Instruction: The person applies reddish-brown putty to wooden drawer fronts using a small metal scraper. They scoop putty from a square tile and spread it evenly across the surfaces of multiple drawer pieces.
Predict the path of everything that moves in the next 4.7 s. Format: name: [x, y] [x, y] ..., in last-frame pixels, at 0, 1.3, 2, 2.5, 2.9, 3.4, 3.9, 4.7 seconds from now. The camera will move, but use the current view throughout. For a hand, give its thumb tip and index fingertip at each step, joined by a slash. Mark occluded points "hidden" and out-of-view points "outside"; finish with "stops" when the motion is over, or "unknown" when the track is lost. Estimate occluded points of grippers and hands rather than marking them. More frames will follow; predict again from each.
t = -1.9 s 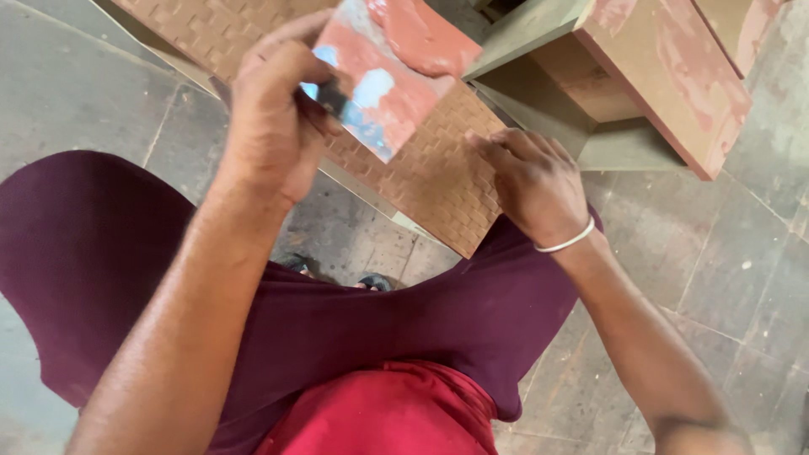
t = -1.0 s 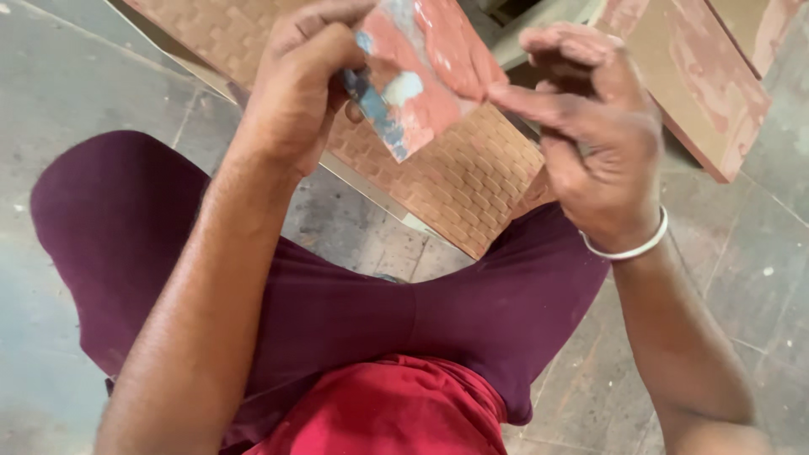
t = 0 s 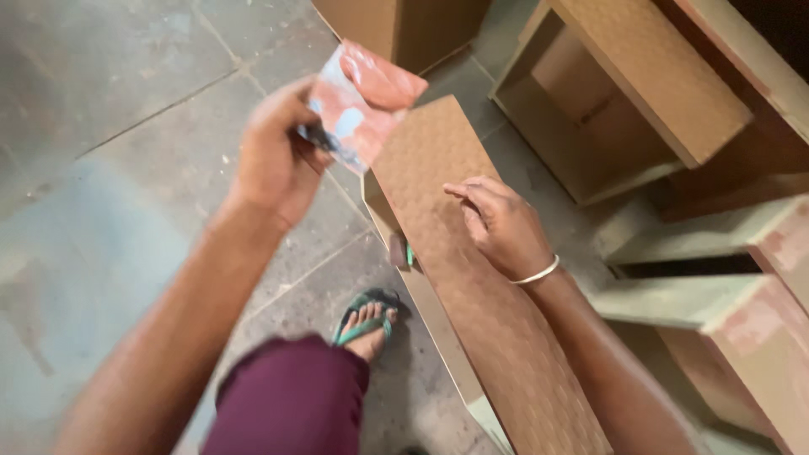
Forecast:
square metal scraper with putty: [360, 105] [388, 159] [409, 234] [369, 224] [358, 226] [356, 222] [358, 224] [363, 216]
left hand: [308, 118]/[344, 91] [351, 164]/[376, 138] [373, 210]/[401, 198] [337, 209]/[366, 196] [322, 211]/[353, 197] [318, 210]/[347, 195] [320, 212]/[351, 197] [325, 207]/[357, 190]
right hand: [470, 213]/[451, 196] [487, 184]/[468, 166] [493, 197]/[450, 168] [421, 158]/[395, 131] [397, 134]/[376, 113] [409, 140]/[378, 126] [413, 131]/[390, 125] [423, 128]/[402, 112]

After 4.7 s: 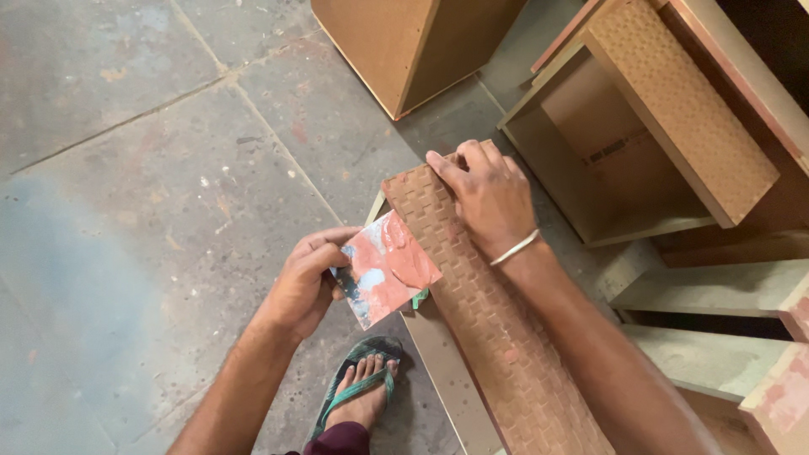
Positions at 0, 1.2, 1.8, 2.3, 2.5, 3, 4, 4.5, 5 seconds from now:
square metal scraper with putty: [386, 268] [388, 266] [387, 271] [386, 266] [392, 267] [441, 355] outside [557, 384] [711, 423]
left hand: [345, 258]/[379, 237] [347, 255]/[382, 235] [347, 257]/[381, 238] [349, 255]/[382, 237] [353, 254]/[387, 238] [410, 320]/[443, 308] [457, 454]/outside [505, 376]/[521, 365] [400, 279]/[395, 259]
right hand: [455, 175]/[434, 156] [504, 170]/[479, 152] [495, 164]/[469, 134] [494, 162]/[468, 145] [492, 174]/[463, 154] [526, 355]/[484, 328] outside outside/[556, 421] [705, 450]/[686, 428]

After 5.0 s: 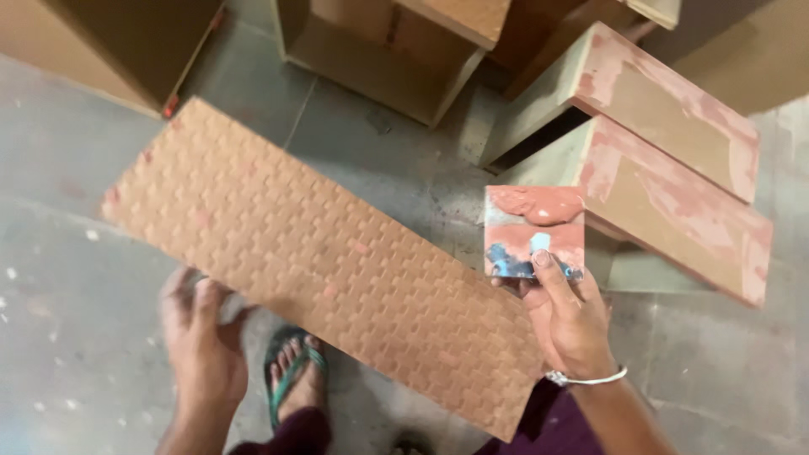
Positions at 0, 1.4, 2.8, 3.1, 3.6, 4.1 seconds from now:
square metal scraper with putty: [535, 233] [520, 264] [504, 201] [511, 246] [503, 323] [481, 375]
long drawer with woven-texture front: [335, 265] outside outside stops
short drawer with woven-texture front: [436, 6] [436, 6] [406, 124] [391, 253] [393, 371] [393, 371]
left hand: [207, 286]/[201, 266] outside [368, 204]/[358, 187] [381, 326]/[366, 306] [391, 401]/[362, 358] [453, 411]/[458, 401]
right hand: [538, 259]/[520, 248] [534, 298]/[540, 275] [512, 224]/[503, 218] [518, 267]/[507, 265] [539, 347]/[529, 340] [526, 421]/[553, 377]

